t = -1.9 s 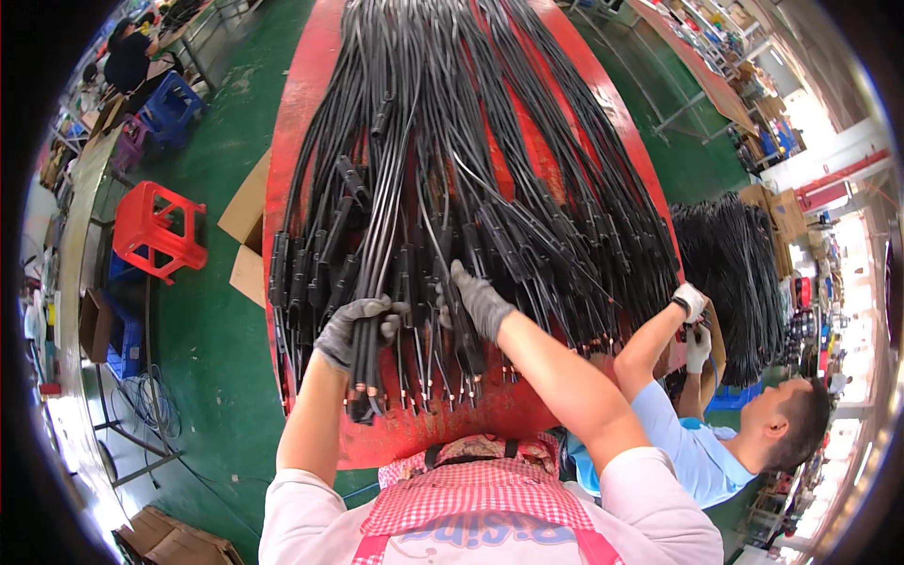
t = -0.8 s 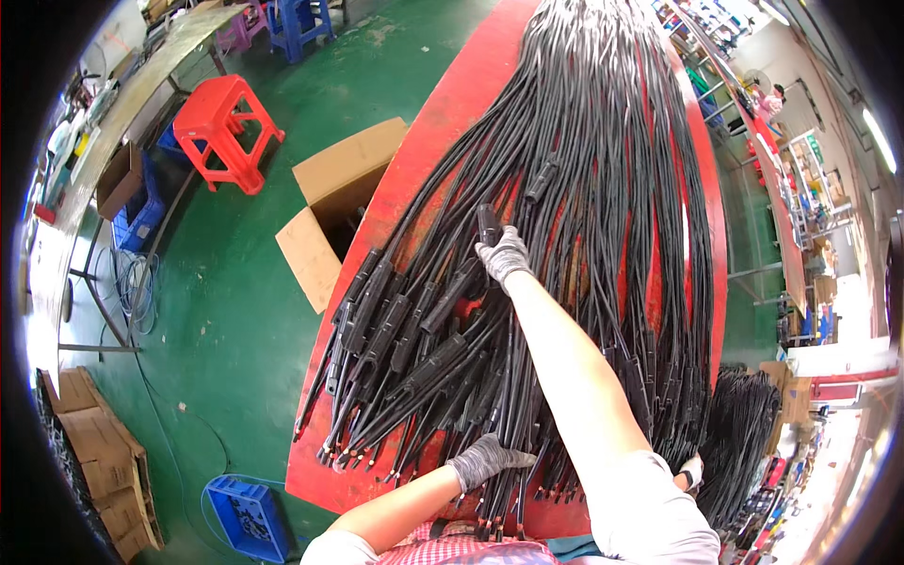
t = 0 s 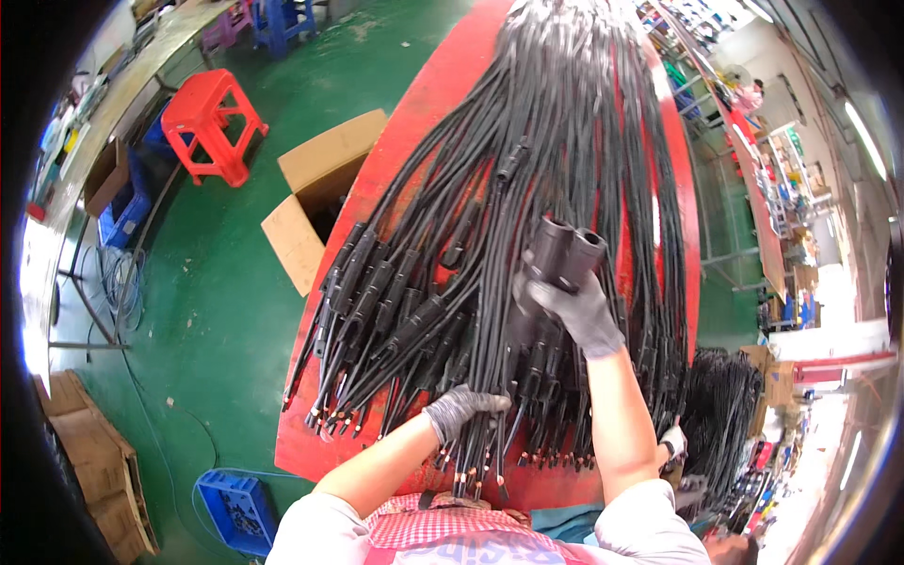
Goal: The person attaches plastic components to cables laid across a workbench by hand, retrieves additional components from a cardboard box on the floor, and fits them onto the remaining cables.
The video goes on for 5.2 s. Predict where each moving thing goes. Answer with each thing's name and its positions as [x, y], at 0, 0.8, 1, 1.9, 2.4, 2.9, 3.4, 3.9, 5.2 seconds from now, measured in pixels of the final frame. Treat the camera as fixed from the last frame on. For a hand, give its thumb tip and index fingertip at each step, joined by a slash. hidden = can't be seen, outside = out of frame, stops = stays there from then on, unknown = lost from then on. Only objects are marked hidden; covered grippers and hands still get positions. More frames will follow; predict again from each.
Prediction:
bundle of black cables: [483, 393] [507, 389] [490, 385] [492, 388] [496, 389] [442, 362] [435, 364] [470, 399] [482, 392]
black plastic sleeve: [576, 268] [559, 510] [548, 455] [560, 520] [553, 527] [504, 369] [516, 321] hidden hidden
black plastic sleeve: [542, 268] [536, 520] [525, 471] hidden hidden hidden hidden hidden hidden
black plastic sleeve: [513, 160] [513, 160] [513, 160] [513, 160] [513, 160] [513, 160] [513, 160] [513, 160] [629, 330]
black plastic sleeve: [460, 234] [460, 234] [460, 234] [460, 234] [460, 234] [460, 234] [460, 234] [460, 234] [598, 338]
left hand: [506, 402]/[504, 400] [529, 392]/[524, 386] [512, 389]/[508, 383] [515, 389]/[515, 377] [522, 391]/[518, 382] [464, 372]/[463, 349] [458, 386]/[456, 362] [484, 420]/[486, 410] [495, 386]/[500, 389]
right hand: [528, 295]/[526, 273] [530, 501]/[515, 494] [515, 443]/[505, 439] [554, 488]/[516, 491] [547, 480]/[512, 495] [499, 330]/[478, 353] [499, 264]/[502, 264] [499, 168]/[490, 156] [613, 350]/[578, 301]

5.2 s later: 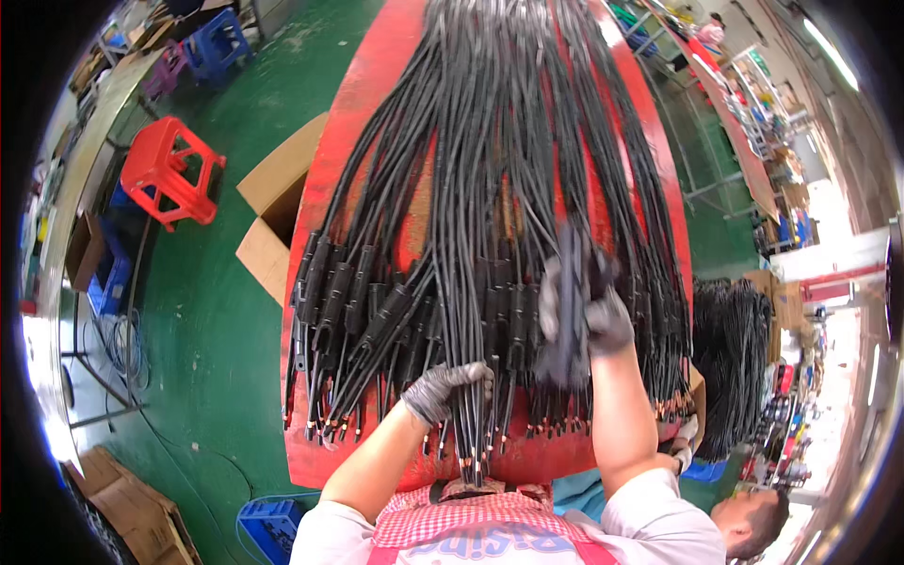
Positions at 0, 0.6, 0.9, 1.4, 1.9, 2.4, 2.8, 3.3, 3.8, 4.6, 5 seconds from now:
bundle of black cables: [468, 376] [546, 380] [536, 376] [472, 376] [431, 366] [470, 376] [500, 381] [487, 372] [487, 371] [302, 346] [298, 346]
black plastic sleeve: [600, 290] [591, 505] [584, 503] [521, 305] [562, 265] [546, 377] [530, 506] [533, 474] [510, 435] [492, 320] [492, 320]
black plastic sleeve: [568, 304] [571, 511] [564, 508] [502, 327] [559, 262] hidden hidden hidden hidden hidden hidden
left hand: [479, 368]/[486, 369] [542, 344]/[545, 339] [538, 347]/[536, 345] [486, 347]/[481, 344] [411, 339]/[410, 340] [467, 341]/[472, 337] [510, 348]/[499, 347] [507, 353]/[500, 350] [507, 354]/[500, 349] [337, 337]/[330, 326] [341, 332]/[337, 326]
right hand: [586, 314]/[543, 266] [586, 513]/[566, 499] [574, 504]/[559, 492] [513, 316]/[508, 313] [516, 263]/[524, 262] [558, 335]/[530, 352] [532, 465]/[502, 488] [523, 467]/[518, 456] [519, 383]/[495, 399] [398, 347]/[401, 344] [366, 373]/[368, 375]

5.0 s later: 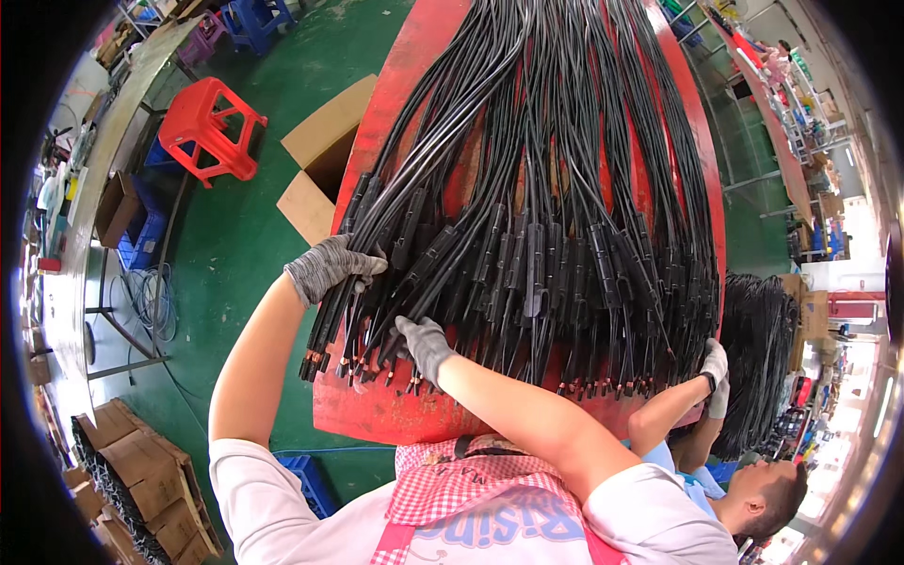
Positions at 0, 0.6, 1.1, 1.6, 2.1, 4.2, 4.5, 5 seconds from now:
bundle of black cables: [347, 263] [339, 220] [317, 231] [377, 162] stops
left hand: [387, 263]/[382, 259] [343, 233]/[343, 216] [321, 258]/[314, 236] [295, 302]/[275, 291] [343, 535]/[341, 528] [246, 177]/[246, 183] [317, 176]/[319, 182] [351, 196]/[352, 211]
right hand: [403, 316]/[404, 319] [365, 382]/[371, 367] [489, 437]/[494, 432] [477, 460]/[483, 451] [438, 469]/[440, 456] [289, 233]/[303, 234] [345, 181]/[354, 185] [393, 159]/[399, 156]

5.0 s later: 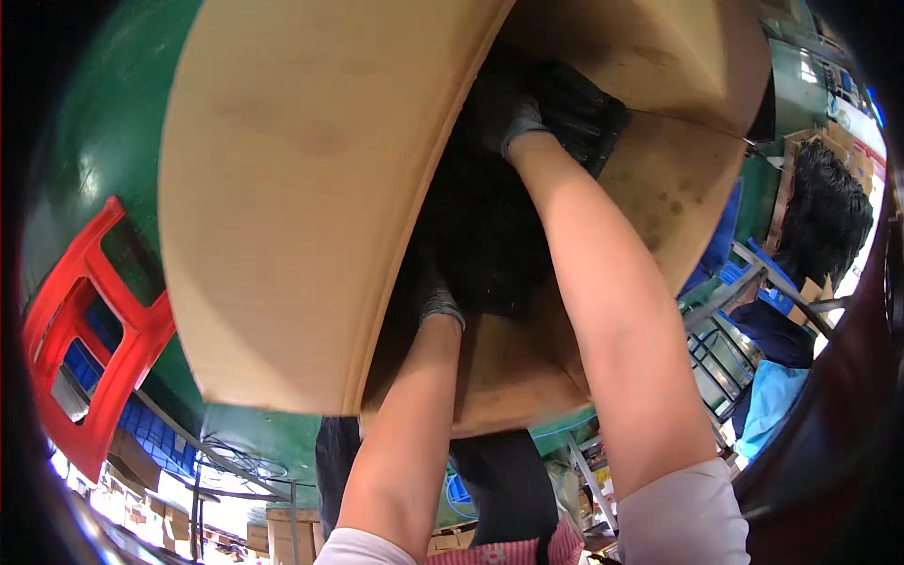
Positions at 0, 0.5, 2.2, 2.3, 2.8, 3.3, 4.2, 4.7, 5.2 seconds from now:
bundle of black cables: [760, 563] [760, 563] [760, 563] [760, 563] [760, 563] [760, 563] [742, 524] outside hidden
pair of black plastic sleeves: hidden hidden outside hidden hidden [848, 420] outside outside outside
left hand: [425, 244]/[433, 251] [416, 228]/[424, 230] unknown
right hand: [473, 106]/[477, 86] [463, 106]/[477, 94] outside unknown

